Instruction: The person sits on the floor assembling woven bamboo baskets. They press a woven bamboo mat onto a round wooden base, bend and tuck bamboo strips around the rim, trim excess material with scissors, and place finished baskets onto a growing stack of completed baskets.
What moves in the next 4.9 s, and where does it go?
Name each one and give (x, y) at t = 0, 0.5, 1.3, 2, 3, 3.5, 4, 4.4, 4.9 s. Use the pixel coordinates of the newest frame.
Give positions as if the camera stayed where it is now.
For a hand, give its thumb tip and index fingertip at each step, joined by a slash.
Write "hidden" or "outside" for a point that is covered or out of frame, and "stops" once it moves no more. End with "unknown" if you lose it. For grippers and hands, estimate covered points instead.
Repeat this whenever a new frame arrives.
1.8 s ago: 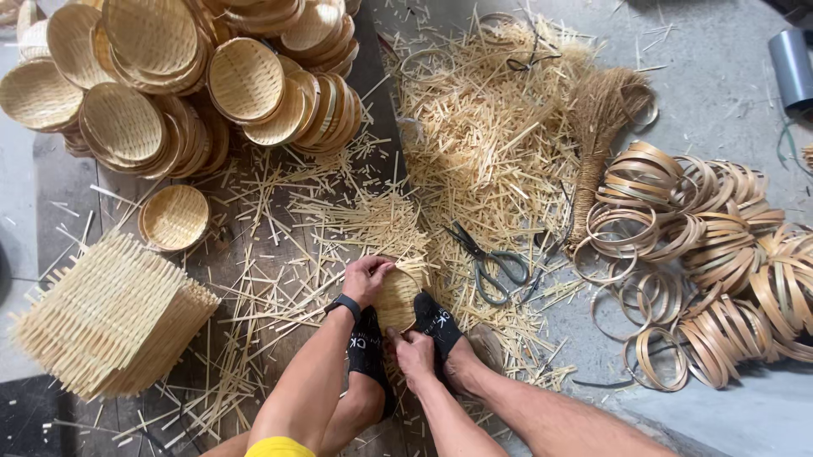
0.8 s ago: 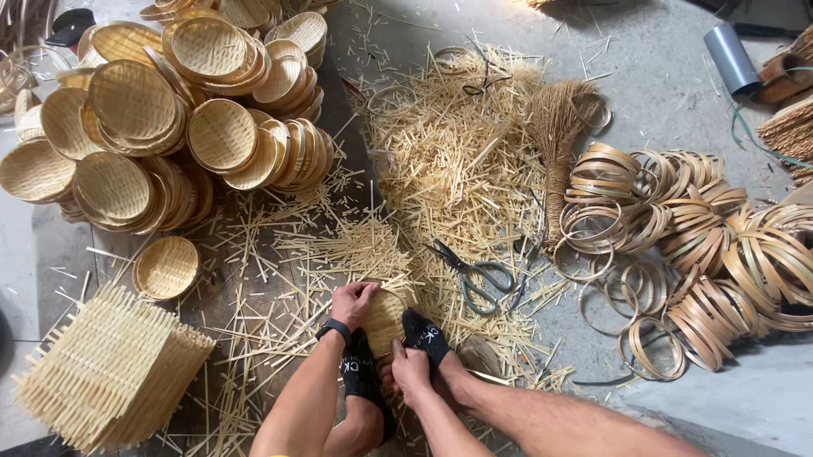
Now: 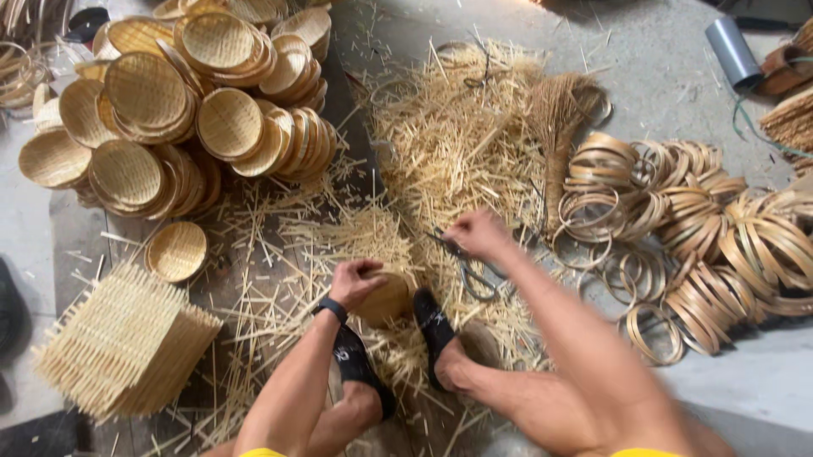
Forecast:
metal scissors with grey-green handles: (465, 261) (466, 260) (450, 291) (444, 284) (432, 280) (432, 284) (433, 285) (431, 283) (443, 277)
left hand: (386, 276)/(380, 263) (392, 321)/(375, 300) (414, 311)/(384, 275) (402, 312)/(378, 279) (397, 317)/(396, 285) (405, 315)/(398, 285) (400, 318)/(401, 287) (395, 311)/(385, 277) (383, 320)/(396, 290)
right hand: (442, 237)/(453, 236) (480, 284)/(487, 262) (453, 308)/(473, 289) (463, 288)/(471, 282) (452, 293)/(461, 272) (452, 296)/(458, 277) (458, 290)/(459, 280) (454, 289)/(459, 280) (457, 288)/(469, 281)

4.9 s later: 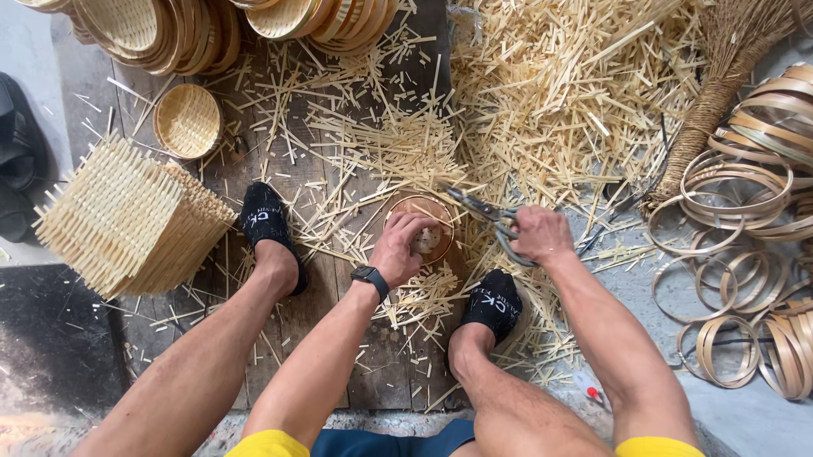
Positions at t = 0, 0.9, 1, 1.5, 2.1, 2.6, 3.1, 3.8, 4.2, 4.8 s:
metal scissors with grey-green handles: (493, 216) (523, 208) stops
round wooden mold with block handle: (422, 231) (431, 241) (437, 251) (441, 243) (437, 244) (440, 245) (475, 243) (412, 223) stops
woven bamboo basket with hoop rim: (420, 228) (431, 239) (436, 248) (439, 245) (435, 244) (436, 220) outside outside stops
woven bamboo mat: (109, 213) (109, 213) (109, 213) (109, 213) (109, 213) (109, 213) (109, 213) (109, 213) (113, 199) (329, 155)
left hand: (411, 253)/(433, 225) (421, 219)/(413, 208) (427, 225)/(423, 214) (412, 218)/(410, 219) (413, 245)/(416, 239) (425, 216)/(429, 211) (240, 34)/(280, 38) (310, 192)/(289, 161) (168, 233)/(133, 199) (345, 203)/(352, 201)
right hand: (505, 230)/(523, 226) (470, 233)/(476, 220) (458, 235)/(460, 227) (466, 247)/(461, 252) (469, 248)/(466, 248) (439, 248)/(443, 238) (506, 243)/(480, 241) (454, 234)/(446, 231) (465, 245)/(458, 243) (482, 213)/(455, 216)

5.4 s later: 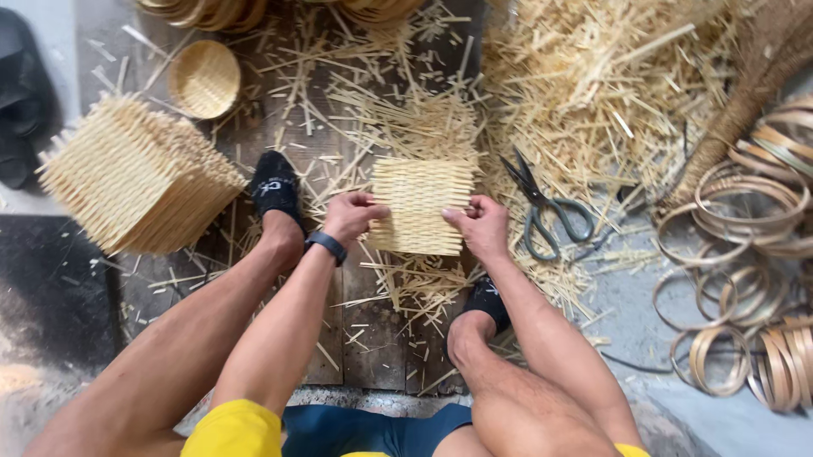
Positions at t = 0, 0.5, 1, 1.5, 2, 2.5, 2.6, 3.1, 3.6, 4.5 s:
woven bamboo mat: (420, 206) (392, 203) (420, 206) stops
thin bamboo hoop: (703, 235) (703, 235) (646, 229) (520, 282) (472, 317) (457, 249) (458, 248) (419, 219) (421, 209) (421, 209)
left hand: (387, 209)/(378, 202) (359, 206)/(343, 190) (486, 228)/(498, 215) (487, 209)/(487, 226) (432, 178)/(437, 242) (430, 162)/(428, 187) (435, 162)/(424, 186) (393, 164)/(392, 171) (386, 197)/(385, 190) (392, 202)/(385, 194)
right hand: (445, 212)/(455, 208) (579, 204)/(589, 204) (597, 228)/(599, 230) (518, 230)/(526, 210) (451, 239)/(455, 238) (543, 186)/(522, 220) (533, 178)/(530, 219) (479, 194)/(474, 193) (460, 203)/(464, 195) (460, 199)/(466, 192)

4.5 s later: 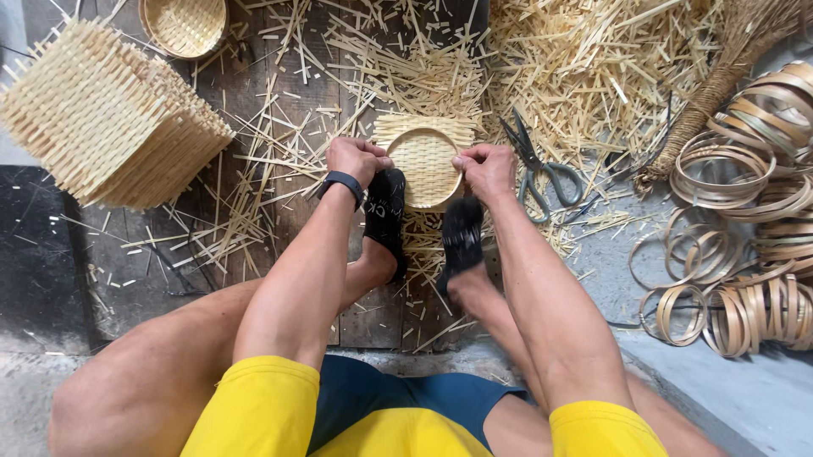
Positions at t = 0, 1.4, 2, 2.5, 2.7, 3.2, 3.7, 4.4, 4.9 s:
metal scissors with grey-green handles: (535, 168) (535, 168) (535, 168) (528, 175) (531, 178) (486, 206) (498, 190) (489, 182) (495, 179)
round wooden mold with block handle: hidden hidden (419, 162) (431, 166) (434, 177) (430, 176) (438, 177) (429, 175) (431, 176)
woven bamboo mat: (423, 163) (431, 162) (430, 178) (445, 157) stops
thin bamboo hoop: (422, 168) (429, 170) (425, 174) (439, 160) (442, 169) stops
left hand: (388, 162)/(380, 154) (437, 129)/(431, 129) (409, 206)/(424, 194) (435, 182)/(435, 140) (427, 196)/(437, 154) (442, 199)/(423, 163) (446, 205)/(434, 164) (436, 196)/(426, 155) (421, 198)/(441, 165)
right hand: (456, 162)/(461, 155) (445, 150)/(451, 164) (565, 200)/(576, 191) (527, 220)/(543, 198) (508, 220)/(517, 206) (466, 237)/(476, 244) (518, 209)/(526, 207) (512, 194)/(515, 194) (500, 195)/(521, 185)

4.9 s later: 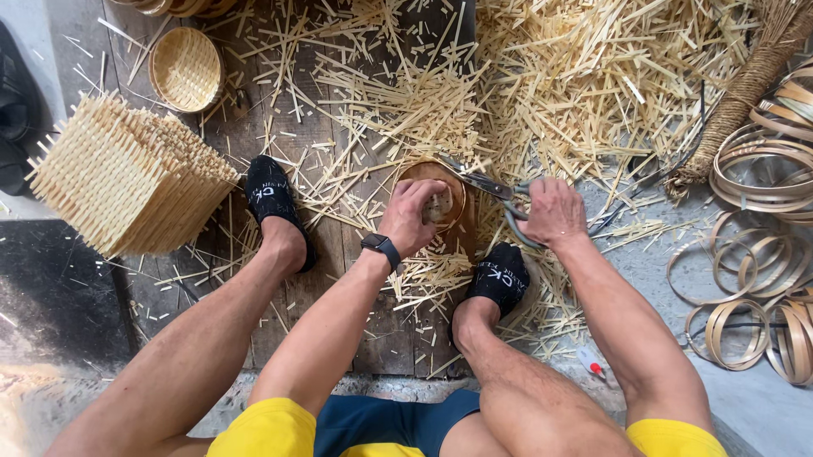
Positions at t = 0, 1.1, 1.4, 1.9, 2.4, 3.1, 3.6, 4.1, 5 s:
metal scissors with grey-green handles: (503, 194) (496, 187) (495, 194) (508, 188) (549, 177) stops
round wooden mold with block handle: (433, 198) (430, 197) (431, 194) (435, 198) (433, 211) (434, 214) (432, 208) (448, 221) (476, 221)
woven bamboo mat: (431, 196) (430, 195) (431, 193) (433, 198) (434, 204) (435, 217) (431, 211) (427, 198) outside
thin bamboo hoop: (431, 196) (430, 195) (431, 193) (433, 198) (434, 203) (435, 217) (431, 211) (426, 196) outside
left hand: (425, 220)/(441, 187) (437, 215)/(411, 168) (435, 216)/(419, 170) (418, 220)/(441, 181) (423, 175)/(424, 170) (403, 209)/(409, 216) (409, 225)/(411, 227) (424, 214)/(417, 199) (334, 46)/(361, 57)
right hand: (513, 209)/(535, 197) (494, 206)/(524, 183) (509, 208)/(529, 207) (528, 201)/(541, 204) (477, 210)/(480, 193) (465, 219)/(465, 220) (456, 230)/(460, 227) (455, 225)/(457, 215) (493, 219)/(478, 220)

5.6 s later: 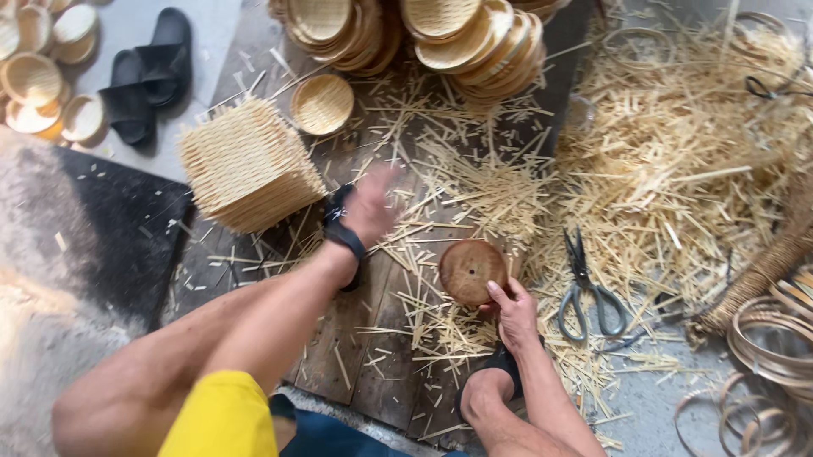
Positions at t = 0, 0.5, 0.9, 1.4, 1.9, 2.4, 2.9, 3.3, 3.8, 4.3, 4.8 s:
woven bamboo mat: (241, 155) (254, 141) (284, 145) (328, 94) (475, 270) (466, 262) stops
thin bamboo hoop: hidden hidden hidden hidden outside outside outside (642, 399) (704, 381) (648, 339) (564, 297)
thin bamboo hoop: hidden hidden hidden hidden hidden hidden outside (622, 399) (690, 384) (628, 333) (668, 365)
left hand: (404, 204)/(403, 166) (265, 171)/(261, 172) (314, 193)/(292, 156) (317, 120)/(322, 136) (443, 266)/(424, 240) (422, 260)/(411, 242) (374, 232)/(364, 217) (390, 226)/(381, 209) (378, 227)/(371, 210) (598, 334)/(595, 310) (504, 258)/(516, 256)
right hand: (493, 285)/(492, 275) (498, 290)/(492, 291) (501, 296)/(493, 303) (524, 284)/(510, 284) (496, 285)/(504, 291) (514, 288)/(525, 286) (677, 451)/(690, 451) (604, 357)/(604, 359) (664, 388)/(662, 389) (603, 368)/(597, 364) (645, 360)/(673, 359)

